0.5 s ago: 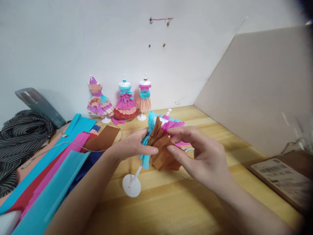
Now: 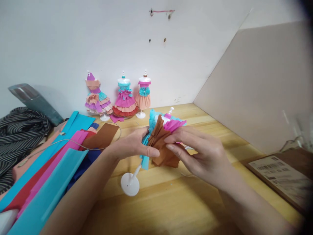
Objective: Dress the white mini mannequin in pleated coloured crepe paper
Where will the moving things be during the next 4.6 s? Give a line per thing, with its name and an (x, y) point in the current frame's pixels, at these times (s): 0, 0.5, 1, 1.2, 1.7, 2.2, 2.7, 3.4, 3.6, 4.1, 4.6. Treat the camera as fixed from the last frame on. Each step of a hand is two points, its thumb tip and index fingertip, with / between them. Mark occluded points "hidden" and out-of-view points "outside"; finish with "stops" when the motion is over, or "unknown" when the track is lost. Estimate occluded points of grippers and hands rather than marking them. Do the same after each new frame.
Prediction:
white mini mannequin with blue and pink paper: (150, 141) (152, 141) (153, 141) (154, 141) (153, 141) (151, 137) (152, 138) (148, 133) (151, 130) (157, 130) (144, 133)
pleated brown crepe paper strip: (164, 149) (166, 150) (167, 149) (167, 150) (167, 149) (163, 147) (163, 148) (163, 143) (165, 141) (167, 144) (157, 141)
left hand: (162, 154)/(167, 135) (162, 149)/(166, 140) (166, 154)/(167, 138) (162, 150)/(164, 143) (163, 150)/(166, 141) (158, 143)/(162, 135) (161, 145)/(168, 137) (155, 138)/(156, 131) (156, 136)/(155, 128) (162, 140)/(164, 128) (147, 136)/(151, 122)
right hand: (171, 144)/(167, 147) (175, 143)/(167, 145) (177, 142)/(170, 148) (175, 141)/(171, 146) (173, 136)/(167, 126) (172, 145)/(168, 151) (167, 139)/(163, 145) (171, 136)/(173, 145) (166, 138)/(171, 146) (162, 137)/(169, 146) (175, 128)/(163, 120)

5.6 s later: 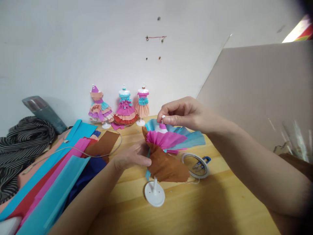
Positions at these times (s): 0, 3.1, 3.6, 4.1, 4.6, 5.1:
white mini mannequin with blue and pink paper: (156, 147) (137, 155) (137, 165) (136, 174) (136, 182) (138, 180)
pleated brown crepe paper strip: (166, 166) (148, 147) (151, 158) (164, 202) stops
left hand: (154, 163)/(168, 149) (145, 128)/(152, 136) unknown
right hand: (160, 123)/(164, 127) (154, 180)/(161, 173) (154, 180)/(150, 176) (172, 210)/(179, 214) (169, 169)/(172, 174) (159, 169)/(160, 170)

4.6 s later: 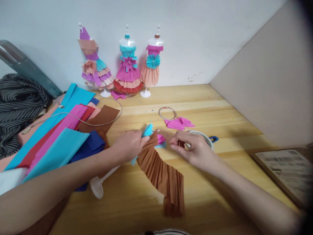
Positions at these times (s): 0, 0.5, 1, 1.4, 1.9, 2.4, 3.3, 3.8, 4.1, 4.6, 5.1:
left hand: (149, 137)/(144, 140) (138, 150)/(137, 154) (141, 149)/(137, 152) (144, 142)/(141, 145) (145, 142)/(142, 144) (146, 143)/(143, 144) (145, 143)/(142, 145) (144, 142)/(142, 143) (144, 143)/(142, 144) stops
right hand: (171, 144)/(173, 149) (159, 142)/(159, 144) (157, 139)/(157, 143) (156, 137)/(155, 141) (159, 135)/(158, 139) (157, 142)/(155, 146) (153, 137)/(152, 141) (154, 143)/(150, 146) (155, 141)/(153, 145) (159, 146)/(162, 149) (152, 149)/(157, 146)

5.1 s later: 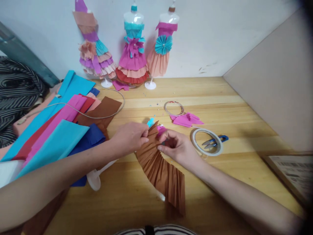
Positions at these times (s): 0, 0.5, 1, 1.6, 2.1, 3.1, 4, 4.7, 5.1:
left hand: (146, 139)/(143, 140) (145, 140)/(143, 141) (144, 148)/(140, 148) (142, 143)/(141, 145) (142, 145)/(141, 145) (137, 150)/(137, 153) (140, 146)/(141, 147) stops
right hand: (157, 147)/(161, 144) (156, 143)/(159, 140) (156, 145)/(156, 138) (161, 142)/(155, 142) (158, 147)/(163, 147) (158, 144)/(156, 142) (161, 141)/(157, 142) (154, 145)/(149, 144) (160, 142)/(158, 145)

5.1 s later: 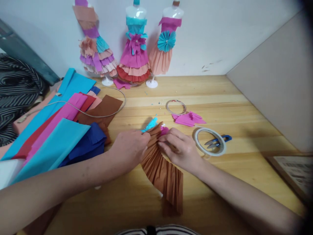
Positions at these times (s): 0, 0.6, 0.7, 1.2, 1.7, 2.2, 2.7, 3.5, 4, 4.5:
right hand: (162, 142)/(160, 145) (162, 138)/(159, 141) (162, 139)/(158, 141) (163, 138)/(157, 140) (160, 138)/(158, 140) (158, 140)/(156, 143) (156, 140)/(152, 140) (164, 141)/(163, 144) stops

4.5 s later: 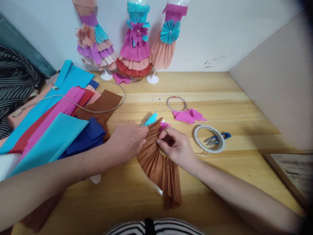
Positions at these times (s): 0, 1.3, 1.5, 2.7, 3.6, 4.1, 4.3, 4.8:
left hand: (143, 139)/(141, 141) (145, 139)/(144, 141) (144, 139)/(142, 141) (149, 146)/(143, 141) (144, 140)/(143, 141) stops
right hand: (159, 140)/(162, 143) (156, 137)/(157, 142) (158, 140)/(158, 144) (155, 139)/(155, 144) (159, 140)/(156, 140) (156, 138)/(153, 140) (155, 139)/(152, 140) (174, 124)/(172, 123)

